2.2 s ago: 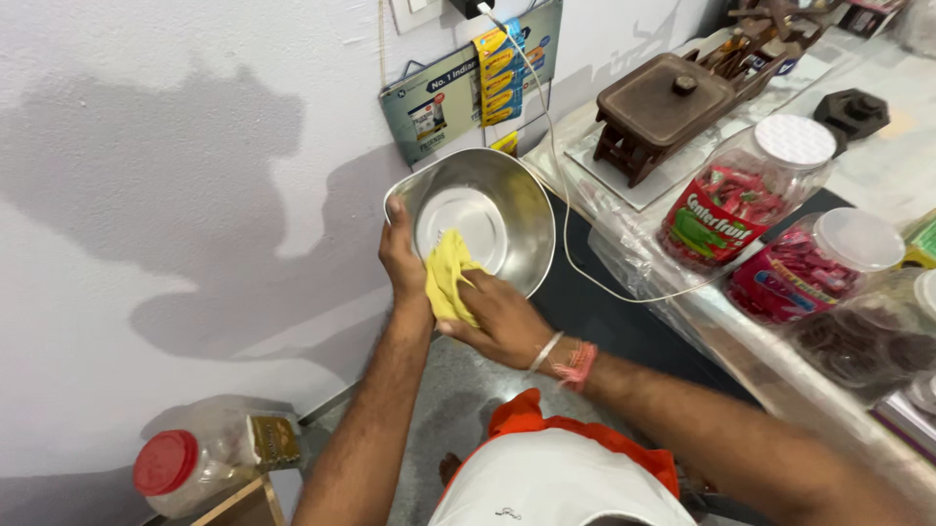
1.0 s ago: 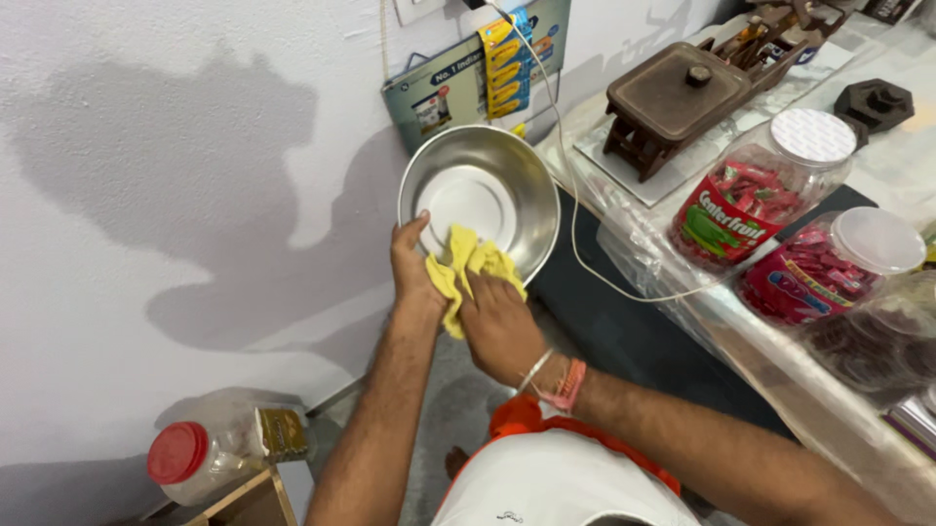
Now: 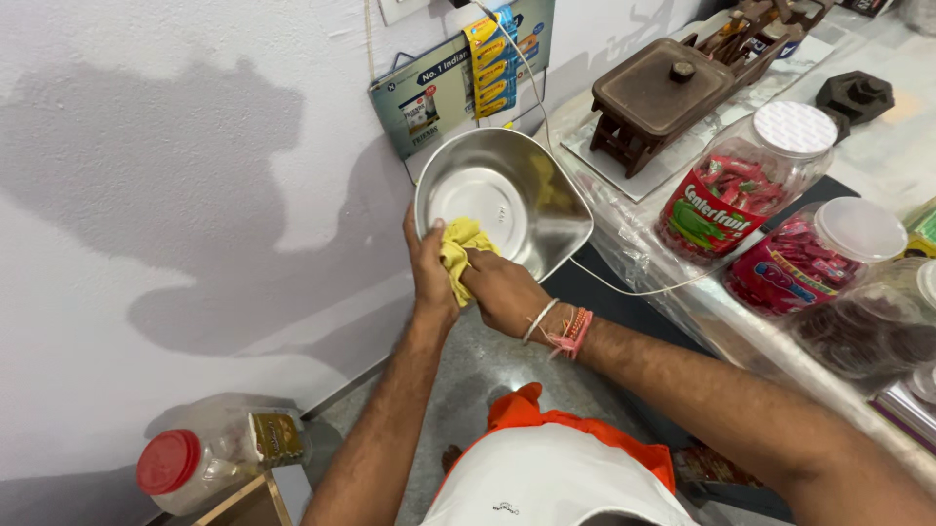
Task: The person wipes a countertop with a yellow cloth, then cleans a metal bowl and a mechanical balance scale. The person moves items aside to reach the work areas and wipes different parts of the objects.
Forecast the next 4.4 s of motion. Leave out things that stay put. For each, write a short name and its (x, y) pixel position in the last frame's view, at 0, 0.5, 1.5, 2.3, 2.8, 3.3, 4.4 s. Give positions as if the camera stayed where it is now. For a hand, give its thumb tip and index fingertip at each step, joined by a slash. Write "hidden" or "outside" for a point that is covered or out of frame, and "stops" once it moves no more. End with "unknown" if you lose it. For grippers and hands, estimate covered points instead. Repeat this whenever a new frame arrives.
steel bowl with spout: (499, 205) (510, 202) (497, 236) (478, 183) (440, 184) (498, 211) (521, 186)
yellow cloth: (462, 253) (471, 249) (510, 278) (460, 277) (501, 222) (521, 102) (576, 262)
left hand: (437, 226)/(422, 198) (457, 225)/(443, 195) (438, 233)/(446, 224) (424, 223)/(400, 193) (445, 240)/(469, 232) (473, 265)/(489, 266) (488, 229)/(481, 217)
right hand: (491, 300)/(476, 288) (485, 298)/(472, 284) (521, 320)/(492, 291) (474, 291)/(451, 259) (515, 284)/(488, 242) (522, 88)/(499, 65) (544, 185)/(518, 174)

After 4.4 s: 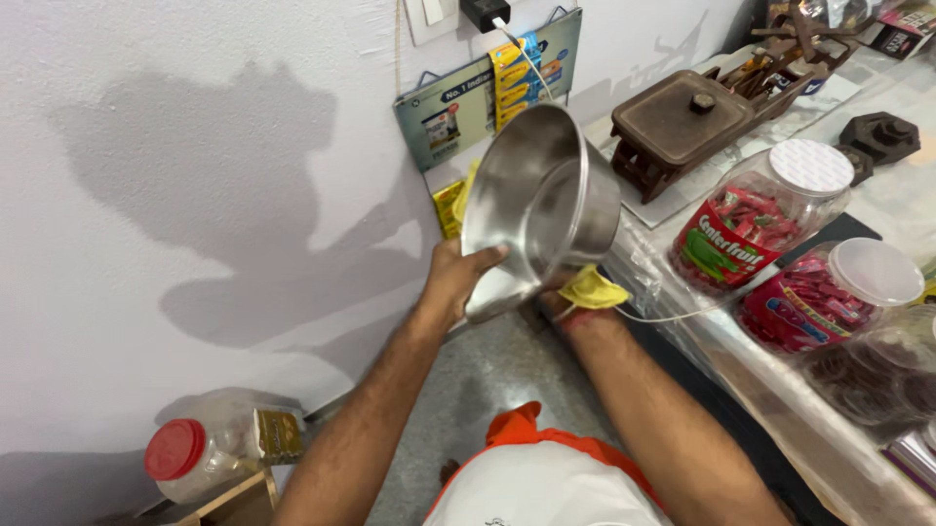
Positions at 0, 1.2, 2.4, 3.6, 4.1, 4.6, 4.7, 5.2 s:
steel bowl with spout: (537, 209) (505, 223) (442, 196) (528, 227) (527, 218) (496, 240) (512, 237) (446, 185)
yellow cloth: (588, 286) (565, 148) (502, 234) (606, 274) (564, 158) (527, 159) (553, 142) (498, 190)
left hand: (503, 249)/(496, 237) (447, 217)/(490, 221) (439, 229)/(458, 223) (491, 271)/(487, 285) (513, 288)/(513, 235) (504, 305)/(511, 288) (502, 317)/(506, 305) (487, 269)/(487, 240)
right hand: (560, 209)/(535, 198) (574, 158)/(554, 138) (507, 229)/(498, 207) (550, 181)/(515, 179) (560, 172)/(542, 145) (526, 189)/(539, 122) (560, 148)/(558, 101) (498, 236)/(513, 169)

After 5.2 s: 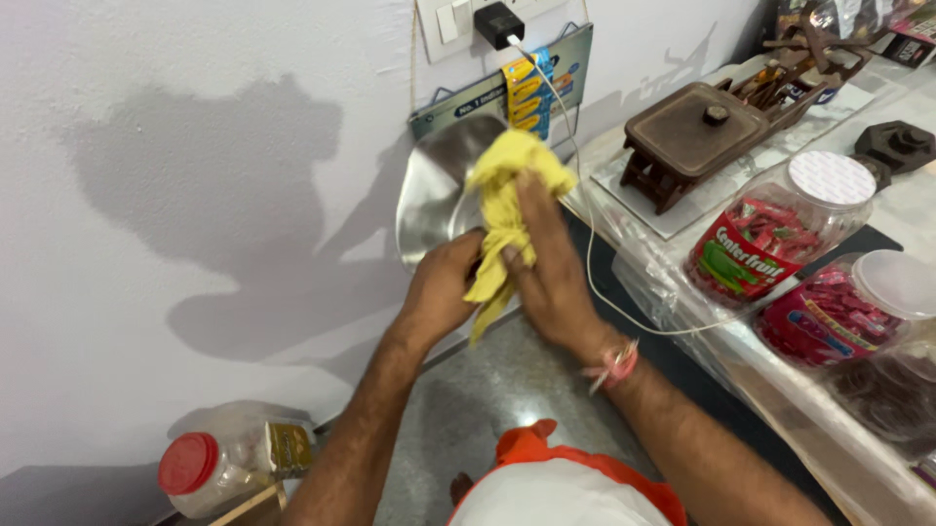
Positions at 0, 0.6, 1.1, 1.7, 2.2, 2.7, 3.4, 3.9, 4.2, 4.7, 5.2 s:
steel bowl with spout: (456, 193) (531, 205) (509, 200) (481, 243) (420, 204) (441, 213) (475, 229) (460, 243) (468, 238) (486, 216) (442, 225)
yellow cloth: (509, 197) (628, 213) (577, 278) (544, 182) (476, 240) (497, 271) (548, 264) (519, 208) (537, 238) (536, 304) (539, 212)
left hand: (499, 276)/(498, 247) (526, 302)/(535, 268) (491, 295)/(505, 271) (461, 245)/(480, 245) (398, 223)/(424, 218) (423, 221)/(443, 230) (513, 311)/(522, 283) (509, 306)/(503, 270) (483, 319)/(502, 278) (494, 318)/(508, 279) (442, 304)/(464, 290)
right hand: (509, 244)/(524, 177) (585, 146)/(566, 131) (579, 196)/(534, 199) (532, 202)/(517, 168) (443, 293)/(459, 230) (510, 244)/(500, 232) (544, 190)/(542, 154) (500, 236)/(518, 186) (552, 148)/(493, 155) (540, 182)/(470, 198) (555, 197)/(537, 162)

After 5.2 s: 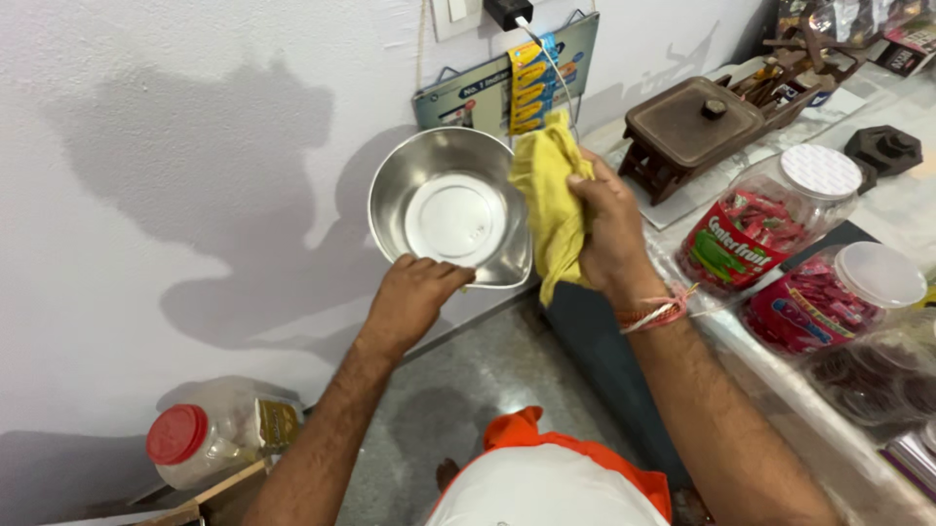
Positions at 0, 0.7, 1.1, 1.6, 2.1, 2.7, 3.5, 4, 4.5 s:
steel bowl with spout: (453, 207) (486, 221) (477, 219) (502, 211) (494, 191) (511, 201) (489, 180) (539, 220) (537, 241)
yellow cloth: (551, 200) (503, 253) (485, 247) (484, 249) (473, 253) (501, 244) (585, 281) (537, 189) (584, 212)
left hand: (448, 286)/(471, 274) (450, 278)/(422, 207) (406, 215)/(411, 190) (442, 209)/(439, 171) (451, 206)/(440, 168) (422, 184)/(451, 165) (442, 186)/(415, 169) (520, 254)/(494, 174) (501, 274)/(460, 184)
right hand: (569, 185)/(553, 151) (532, 296)/(506, 272) (513, 293)/(489, 271) (517, 295)/(481, 270) (518, 302)/(474, 267) (536, 294)/(505, 273) (603, 233)/(594, 229) (517, 267)/(520, 213) (592, 208)/(602, 171)

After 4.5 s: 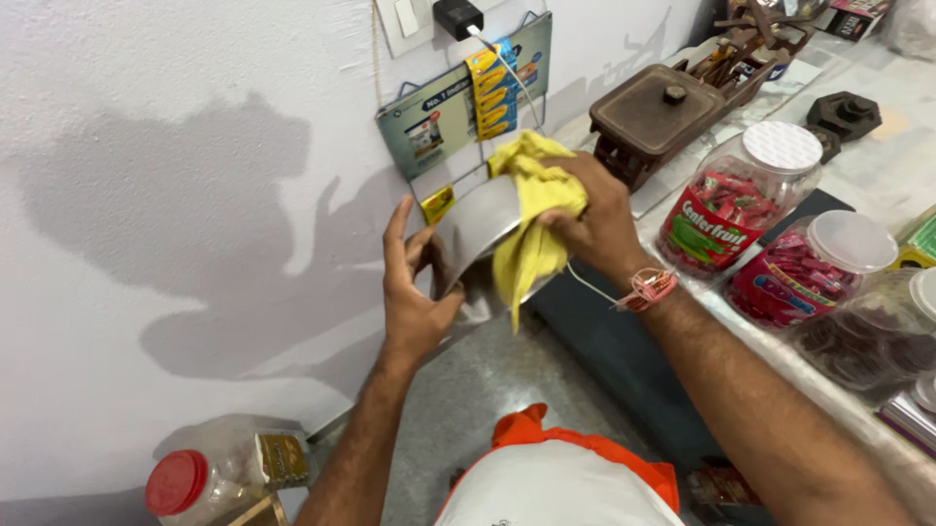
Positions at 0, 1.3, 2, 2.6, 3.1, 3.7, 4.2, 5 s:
steel bowl with spout: (487, 245) (527, 107) (807, 10) outside (877, 129) (874, 105) stops
yellow cloth: (531, 207) (553, 227) (728, 154) (832, 95) (797, 154) (809, 123) (755, 37) (684, 21)
left hand: (462, 282)/(405, 201) (459, 184)/(445, 163) (704, 95)/(690, 65) (815, 105)/(804, 68) (740, 107)/(733, 84) (641, 81)/(632, 72) (633, 90)/(627, 78) (644, 107)/(642, 82)
right hand: (537, 203)/(542, 164) (575, 221)/(556, 211) (767, 145)/(747, 130) (863, 91)/(846, 72) (832, 160)/(818, 148) (840, 114)/(825, 104) (777, 27)/(773, 20) (680, 47)/(671, 25)

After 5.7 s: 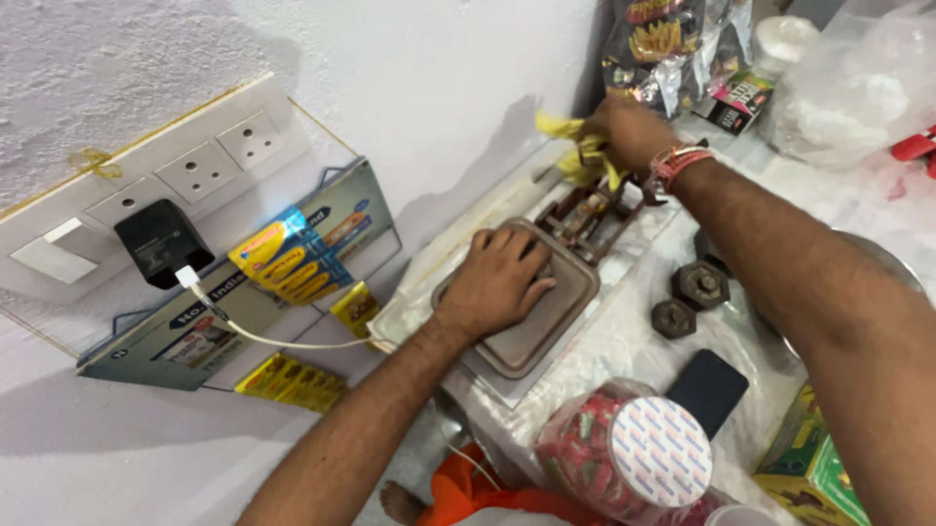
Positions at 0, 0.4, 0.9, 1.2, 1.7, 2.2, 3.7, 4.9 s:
yellow cloth: (581, 149) (626, 96) (653, 125) (644, 132) (669, 179) (621, 225) (695, 166) (584, 169)
left hand: (552, 288)/(545, 253) (552, 288)/(542, 254) (551, 286)/(540, 253) (547, 285)/(537, 250) (546, 285)/(535, 251) (549, 288)/(541, 253) (562, 280)/(549, 246) (572, 265)/(560, 236)
right hand: (600, 143)/(581, 131) (649, 89)/(638, 77) (668, 128)/(651, 113) (674, 131)/(655, 115) (684, 180)/(679, 166) (629, 234)/(622, 207) (722, 142)/(722, 132) (581, 157)/(565, 150)

